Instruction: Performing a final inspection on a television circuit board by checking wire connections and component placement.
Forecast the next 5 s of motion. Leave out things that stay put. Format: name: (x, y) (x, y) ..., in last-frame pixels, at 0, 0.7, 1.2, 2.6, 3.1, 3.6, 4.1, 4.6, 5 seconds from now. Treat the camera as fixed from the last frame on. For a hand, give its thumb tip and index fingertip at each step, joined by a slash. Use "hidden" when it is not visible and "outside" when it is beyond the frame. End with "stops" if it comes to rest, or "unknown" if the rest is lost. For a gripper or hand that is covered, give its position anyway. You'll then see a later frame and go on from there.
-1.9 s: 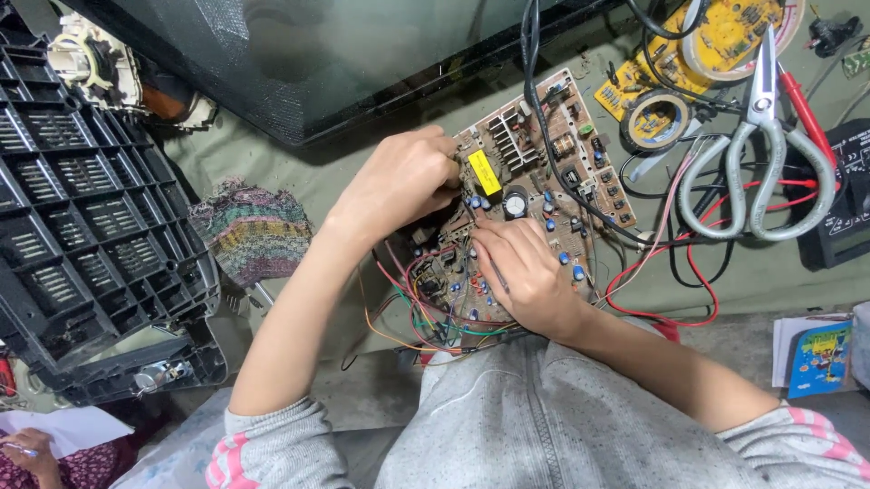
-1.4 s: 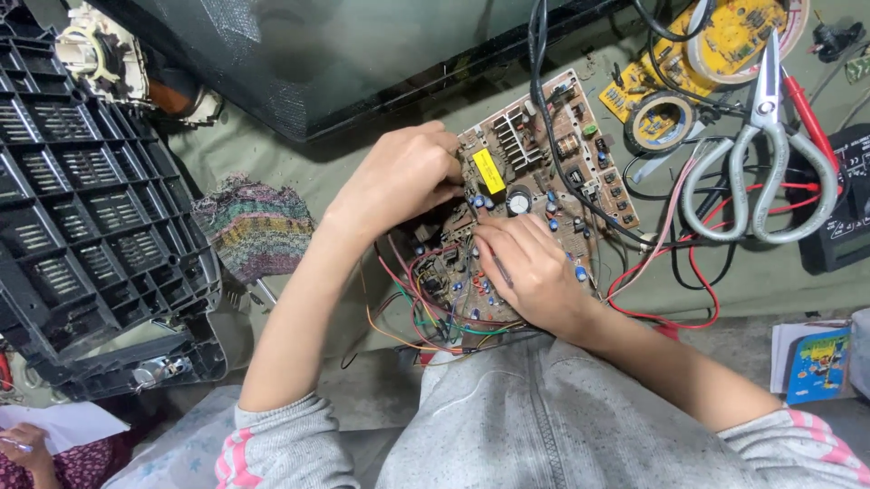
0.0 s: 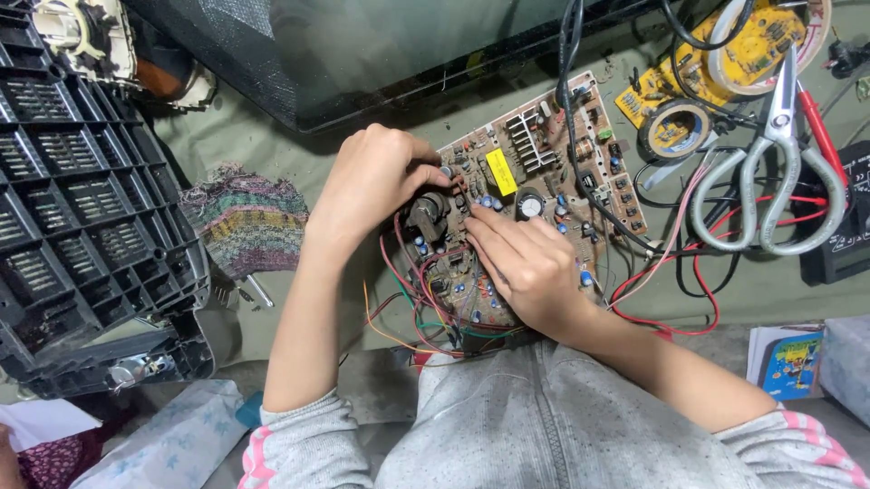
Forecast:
left hand: (444, 180)/(437, 169) (446, 177)/(436, 171) (446, 177)/(437, 170) (453, 313)/(432, 221) (451, 305)/(432, 221) (454, 297)/(431, 221) stops
right hand: (468, 231)/(464, 225) (472, 240)/(464, 233) (473, 237)/(468, 231) (469, 245)/(467, 237) (473, 253)/(468, 247) (472, 252)/(468, 245) (477, 255)/(466, 251) (476, 254)/(467, 251) (484, 244)/(476, 234)

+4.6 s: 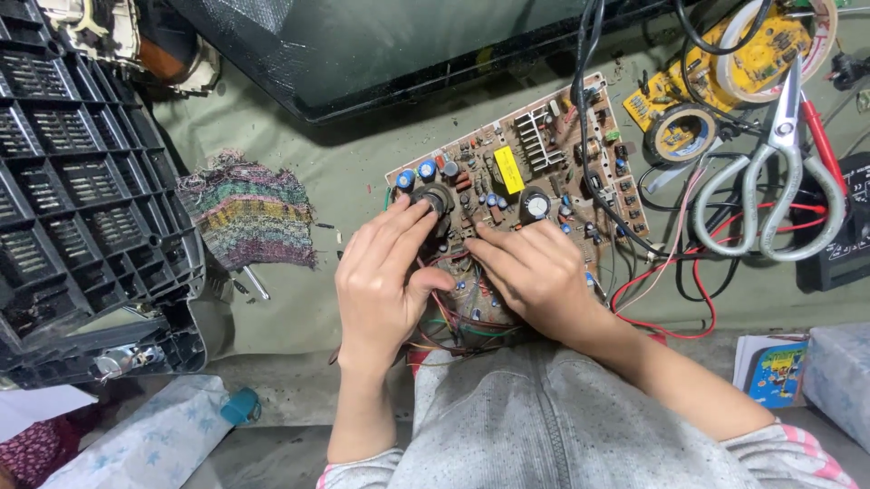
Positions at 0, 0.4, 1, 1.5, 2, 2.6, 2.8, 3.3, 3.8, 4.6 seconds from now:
brown television circuit board: (514, 217) (510, 220) (486, 232) (503, 229) (476, 238) (467, 242) (452, 248) (444, 248) (462, 246) (478, 238)
clear-handled tester screwdriver: hidden hidden hidden (499, 209) (479, 229) (437, 219) (422, 212) (419, 198) (447, 213) (503, 264)
left hand: (461, 288)/(437, 216) (458, 290)/(434, 217) (414, 168)/(417, 153) (464, 137)/(467, 131) (378, 176)/(390, 166) (363, 172)/(377, 166) (334, 172)/(369, 159) (333, 242)/(367, 166) (368, 200)/(364, 191) (353, 193)/(370, 178)
right hand: (478, 251)/(469, 248) (486, 242)/(479, 231) (459, 216)/(454, 209) (471, 188)/(461, 181) (447, 213)/(432, 203) (413, 206)/(399, 201) (397, 205)/(387, 198) (389, 203)/(400, 191) (424, 209)/(423, 199) (474, 260)/(473, 249)

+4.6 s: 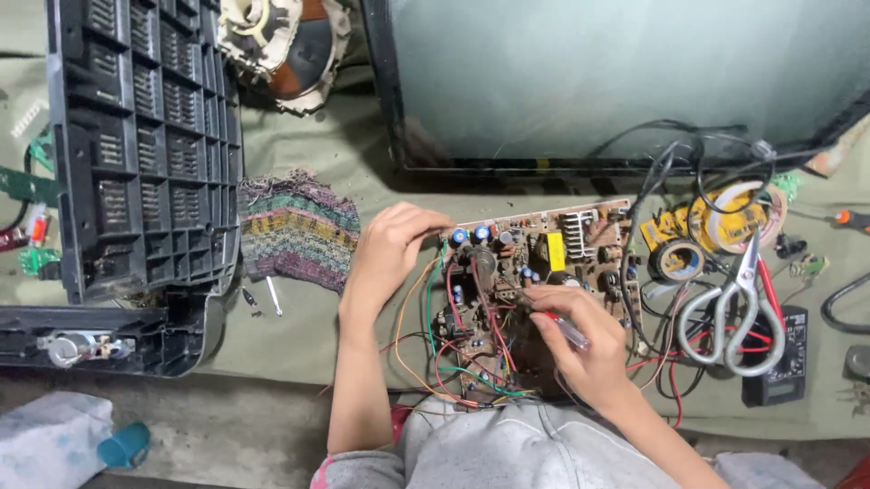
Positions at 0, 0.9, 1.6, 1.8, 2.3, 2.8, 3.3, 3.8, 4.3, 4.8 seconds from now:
brown television circuit board: (537, 299) (550, 295) (551, 292) (550, 291) (553, 290) (557, 304) (558, 315) (545, 313) (541, 297) (541, 297)
clear-handled tester screwdriver: (560, 325) (565, 334) (581, 350) (581, 348) (592, 361) (605, 412) (572, 447) (557, 444) (568, 431) (568, 432)
left hand: (426, 234)/(449, 226) (488, 245)/(488, 229) (484, 241)/(485, 220) (485, 242)/(487, 223) (487, 238)/(495, 220) outside (529, 410)/(526, 389) (491, 387)/(489, 376) (483, 353)/(486, 341) (380, 410)/(384, 412)
right hand: (535, 316)/(533, 307) (536, 322)/(536, 320) (552, 338)/(552, 337) (553, 336)/(553, 335) (561, 348)/(560, 342) (576, 414)/(575, 405) (553, 432)/(552, 415) (535, 427)/(531, 421) (550, 417)/(544, 416) (551, 423)/(545, 416)

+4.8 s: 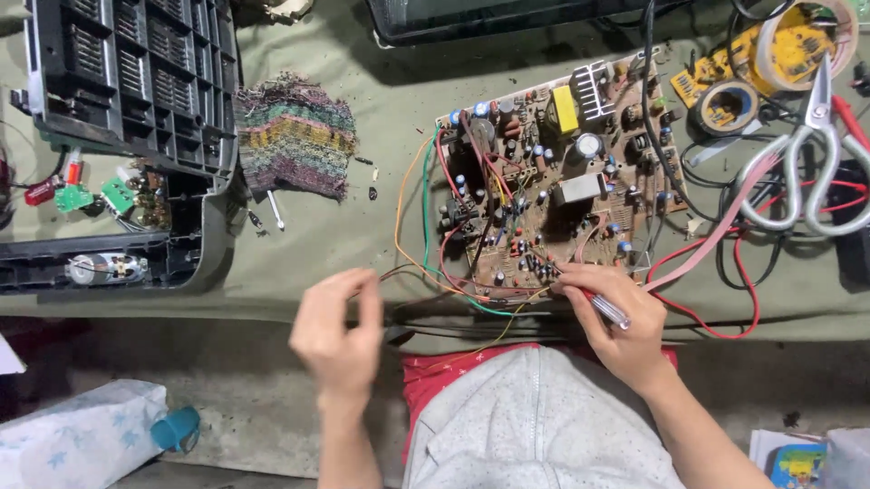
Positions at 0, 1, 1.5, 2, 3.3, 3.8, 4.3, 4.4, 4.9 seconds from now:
clear-handled tester screwdriver: (591, 297) (582, 300) (584, 297) (585, 298) (580, 302) (589, 305) (582, 301) (582, 303) (570, 284)
left hand: (366, 278)/(369, 276) (533, 244)/(532, 233) (530, 242)/(534, 237) (524, 246)/(529, 241) (526, 247)/(532, 241) (510, 250)/(517, 236) (513, 251)/(517, 238) (514, 250)/(515, 238) (497, 252)/(491, 242)
right hand: (569, 288)/(562, 283) (560, 276)/(556, 273) (558, 276)/(549, 270) (562, 275)/(554, 270) (558, 280)/(553, 271) (562, 285)/(556, 273) (558, 284)/(552, 273) (558, 283)/(552, 274) (545, 259)/(540, 252)

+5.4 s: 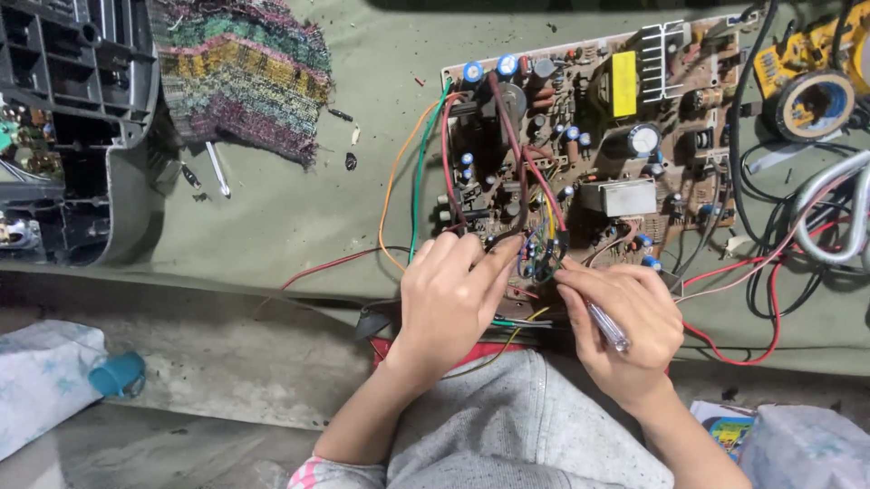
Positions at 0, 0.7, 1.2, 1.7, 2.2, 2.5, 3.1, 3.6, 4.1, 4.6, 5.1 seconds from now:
clear-handled tester screwdriver: (595, 312) (598, 316) (597, 324) (594, 323) (600, 327) (598, 328) (599, 331) (610, 336) (594, 334) (608, 336) (628, 343)
left hand: (513, 258)/(520, 236) (513, 259)/(519, 237) (515, 257)/(512, 240) (512, 258)/(512, 245) (512, 257)/(511, 248) (514, 256)/(511, 249) (511, 260)/(509, 255) (508, 261)/(506, 255) (503, 262)/(503, 262) (518, 251)/(509, 257) (490, 273)/(495, 279)
right hand: (567, 284)/(559, 277) (567, 286)/(561, 284) (567, 292)/(559, 289) (559, 289)/(553, 290) (565, 296)/(560, 296) (565, 297)/(558, 295) (568, 301)/(557, 297) (576, 311)/(565, 305) (563, 301)/(553, 298) (571, 309)/(564, 301) (600, 313)/(589, 306)

